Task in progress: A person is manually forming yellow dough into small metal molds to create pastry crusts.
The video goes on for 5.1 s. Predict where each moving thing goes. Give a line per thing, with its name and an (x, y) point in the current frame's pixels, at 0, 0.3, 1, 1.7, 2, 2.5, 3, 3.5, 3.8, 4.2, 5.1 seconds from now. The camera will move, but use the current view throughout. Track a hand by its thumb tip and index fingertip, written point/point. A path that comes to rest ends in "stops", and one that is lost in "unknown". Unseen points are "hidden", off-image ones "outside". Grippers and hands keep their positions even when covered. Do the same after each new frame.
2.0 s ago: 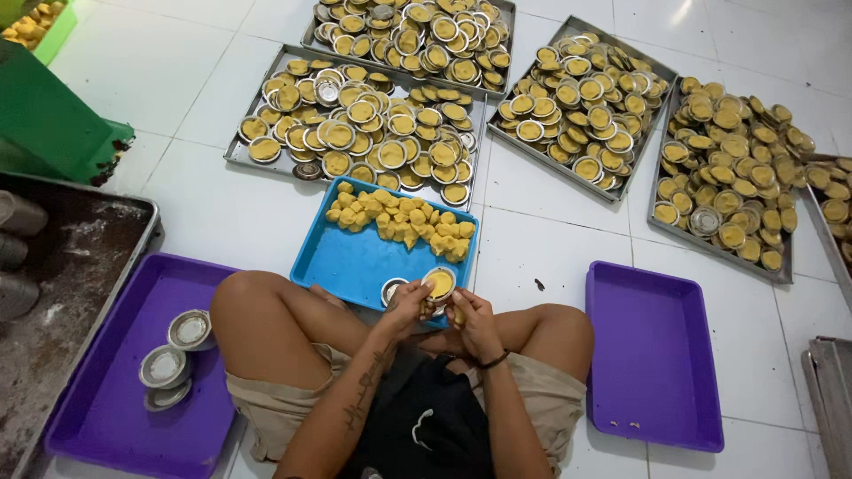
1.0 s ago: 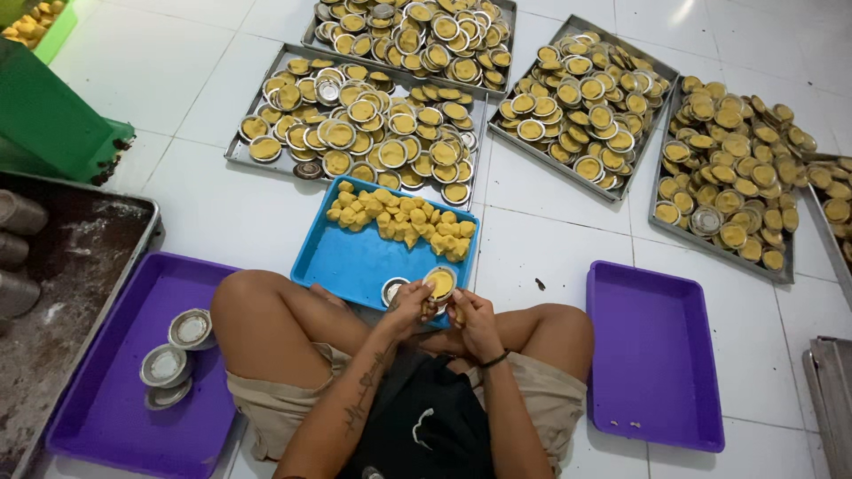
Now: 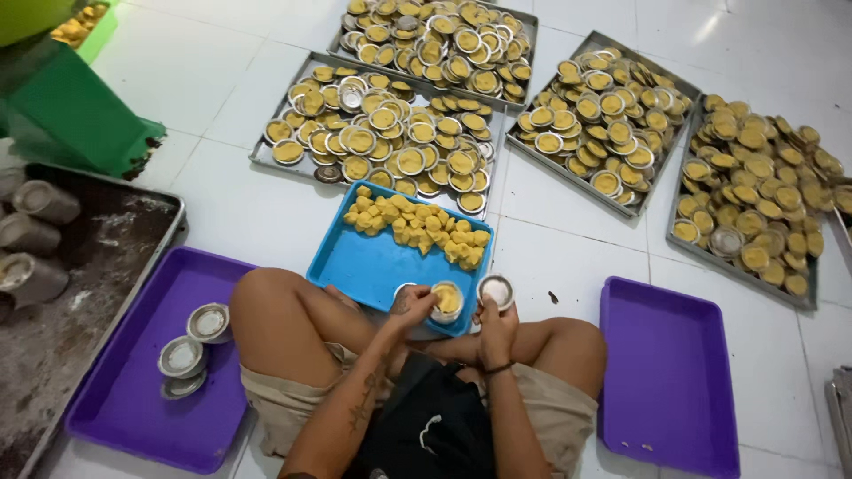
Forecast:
small round metal mold: (495, 291) (477, 294) (432, 289) (448, 309) (456, 307) (454, 303) (460, 299) (464, 294) (453, 295) (467, 292) (455, 310)
piece of yellow dough: hidden hidden (470, 300) (460, 304) (456, 306) (456, 302) (459, 299) (464, 293) (453, 295) (467, 292) (455, 310)
left hand: (437, 295)/(431, 306) (425, 297)/(416, 309) (429, 282)/(428, 281) (451, 291)/(442, 303) (461, 307)/(451, 306) (455, 303)/(451, 299) (447, 292)/(450, 283) (448, 292)/(442, 287) (451, 301)/(447, 293) (448, 306)/(453, 303) (448, 301)/(444, 308)
right hand: (484, 296)/(487, 296) (472, 295)/(475, 293) (465, 301)/(465, 291) (446, 303)/(447, 304) (467, 291)/(457, 303) (449, 304)/(455, 302) (468, 292)/(464, 294) (458, 304)/(465, 291) (450, 305)/(458, 287) (464, 299)/(468, 288) (449, 299)/(451, 307)

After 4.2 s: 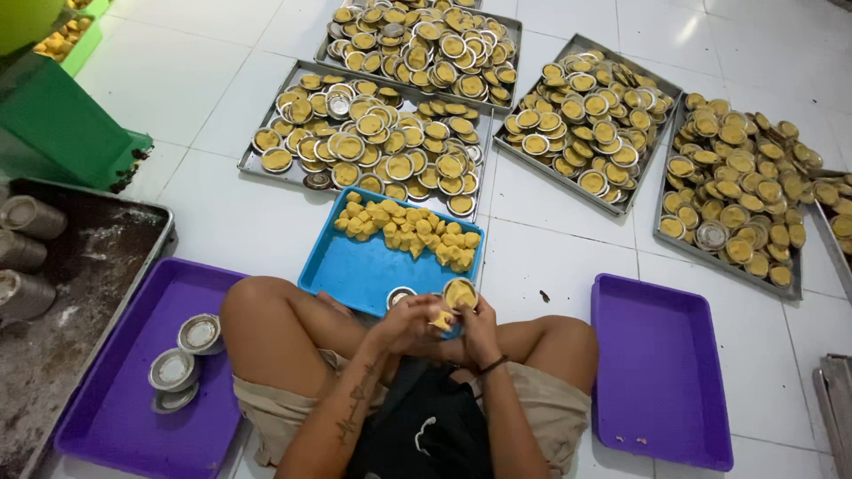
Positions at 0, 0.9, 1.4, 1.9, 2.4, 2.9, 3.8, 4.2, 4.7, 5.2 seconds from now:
small round metal mold: (459, 294) (448, 312) (370, 184) hidden hidden hidden hidden hidden hidden hidden
piece of yellow dough: (459, 294) (448, 312) (370, 184) hidden hidden hidden hidden hidden hidden hidden
piece of yellow dough: hidden hidden hidden hidden hidden (396, 233) (426, 285) (441, 309) (442, 298) (439, 294)
left hand: (440, 308)/(445, 305) (441, 303)/(437, 310) (375, 233)/(387, 230) (433, 286)/(440, 278) (408, 242)/(398, 240) (409, 225)/(379, 226) (442, 304)/(438, 298) (448, 304)/(439, 295) (439, 306)/(440, 300) (436, 298)/(435, 280)
right hand: (457, 301)/(460, 290) (441, 301)/(444, 309) (458, 295)/(449, 292) (446, 305)/(447, 298) (454, 301)/(448, 296) (456, 305)/(449, 300) (443, 300)/(435, 309) (444, 300)/(439, 305) stops

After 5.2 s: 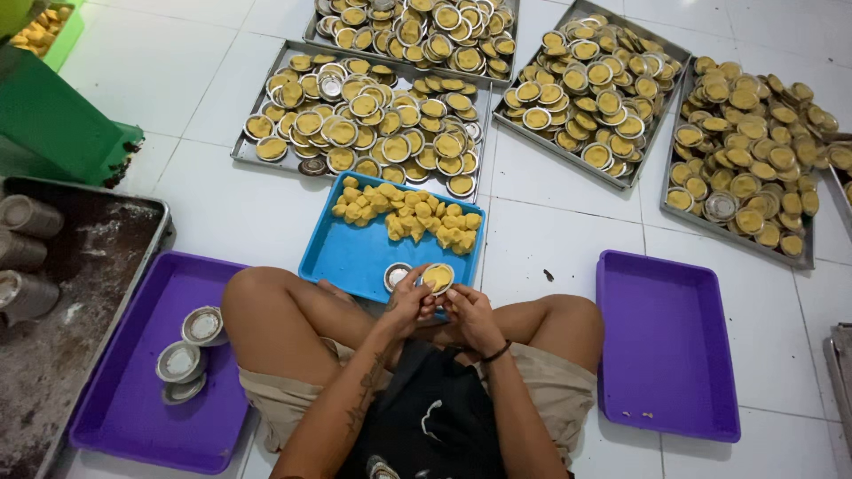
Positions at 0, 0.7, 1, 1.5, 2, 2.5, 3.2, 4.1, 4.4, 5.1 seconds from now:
small round metal mold: (437, 278) (437, 277) (421, 208) hidden hidden hidden hidden hidden hidden hidden
small round metal mold: hidden (474, 270) (480, 275) (468, 282) (466, 281) (467, 279) (445, 273) (454, 284) stops
piece of yellow dough: (437, 278) (438, 277) (421, 208) hidden hidden hidden hidden hidden hidden hidden
piece of yellow dough: hidden hidden hidden (394, 228) (409, 229) (405, 232) (434, 270) (385, 248) (383, 251) (405, 263)
left hand: (434, 283)/(432, 264) (437, 286)/(433, 276) (425, 249)/(418, 232) (415, 251)/(411, 252) (411, 235)/(405, 228) (400, 243)/(402, 222) (435, 272)/(428, 263) (394, 269)/(385, 270) (385, 254)/(379, 253) (413, 263)/(412, 255)
right hand: (447, 290)/(444, 290) (472, 287)/(474, 284) (472, 279)/(474, 279) (464, 284)/(466, 290) (463, 282)/(463, 286) (466, 281)/(465, 280) (456, 279)/(454, 280) (462, 294)/(469, 264) (461, 294)/(466, 271) (456, 285)/(457, 280)

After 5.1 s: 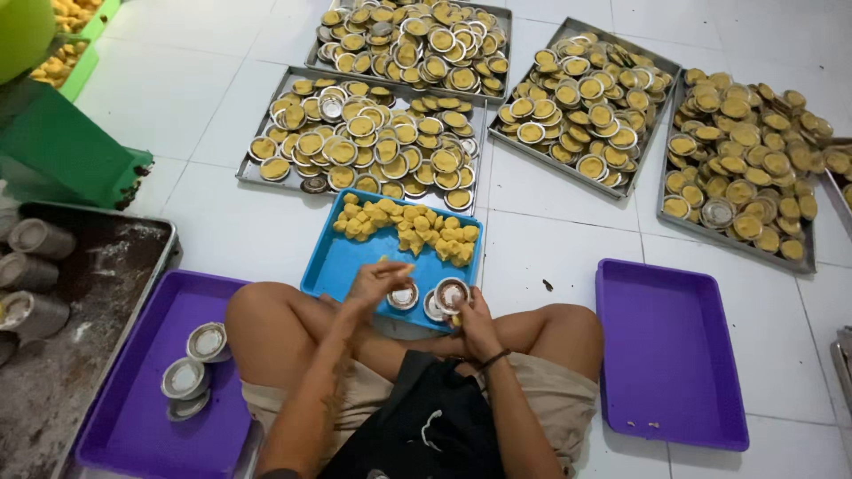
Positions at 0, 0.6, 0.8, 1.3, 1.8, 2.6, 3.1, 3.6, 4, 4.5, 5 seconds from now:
small round metal mold: (451, 294) (440, 306) (449, 306) (438, 309) (408, 196) hidden hidden hidden hidden hidden hidden
piece of yellow dough: (402, 273) (441, 304) (449, 306) (439, 309) (408, 196) hidden hidden hidden hidden hidden hidden
piece of yellow dough: hidden (381, 271) (381, 271) (381, 271) (402, 283) (439, 302) (432, 303) (440, 284) (445, 294) (445, 299) (435, 313)
piece of yellow dough: hidden hidden hidden hidden hidden hidden hidden (487, 320) (473, 323) (455, 327) (454, 316)
left hand: (409, 273)/(408, 265) (438, 305)/(432, 283) (447, 308)/(448, 296) (438, 295)/(436, 297) (397, 238)/(396, 228) (448, 311)/(449, 291) (442, 310)/(445, 302) (448, 292)/(441, 279) (448, 302)/(441, 291) (441, 289)/(439, 293) (435, 297)/(432, 302)
right hand: (453, 295)/(454, 289) (452, 293)/(446, 297) (449, 298)/(448, 297) (434, 306)/(434, 310) (454, 301)/(449, 292) (446, 301)/(446, 298) (454, 305)/(453, 307) (497, 283)/(478, 292) (471, 287)/(466, 288) (456, 287)/(439, 307) (441, 295)/(441, 295)

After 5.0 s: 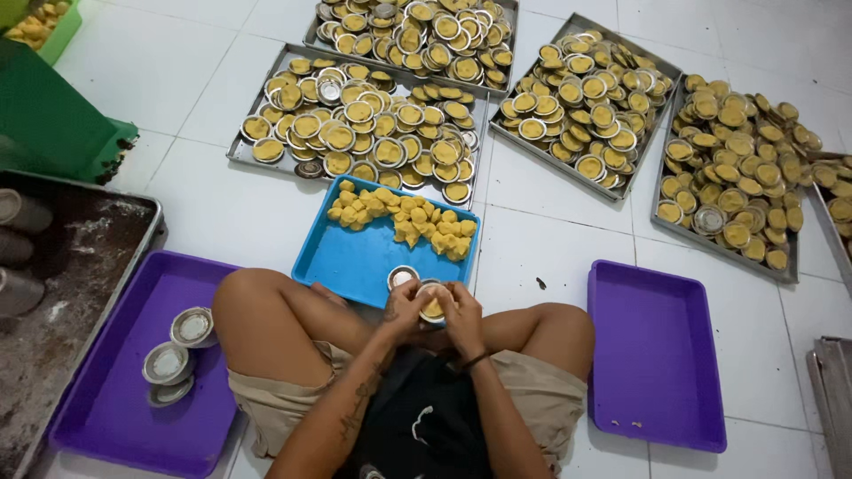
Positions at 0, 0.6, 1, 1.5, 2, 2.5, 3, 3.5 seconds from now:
small round metal mold: (433, 303) (433, 314) (432, 134) hidden hidden hidden hidden hidden
piece of yellow dough: (431, 306) (435, 314) (432, 134) hidden hidden hidden hidden hidden
piece of yellow dough: (451, 310) (450, 297) (450, 288) (443, 289) (446, 299) (447, 299) (435, 286) (434, 285)
left hand: (431, 289)/(427, 294) (428, 294)/(427, 300) (453, 291)/(458, 278) (440, 291)/(435, 286) (442, 284)/(438, 290) (439, 290)/(443, 294) (431, 278)/(434, 281) (430, 277)/(436, 281)
right hand: (438, 288)/(438, 288) (475, 277)/(466, 288) (483, 277)/(461, 263) (466, 286)/(470, 280) (453, 287)/(442, 299) (450, 286)/(446, 297) (443, 296)/(437, 294) (439, 303)/(436, 291)

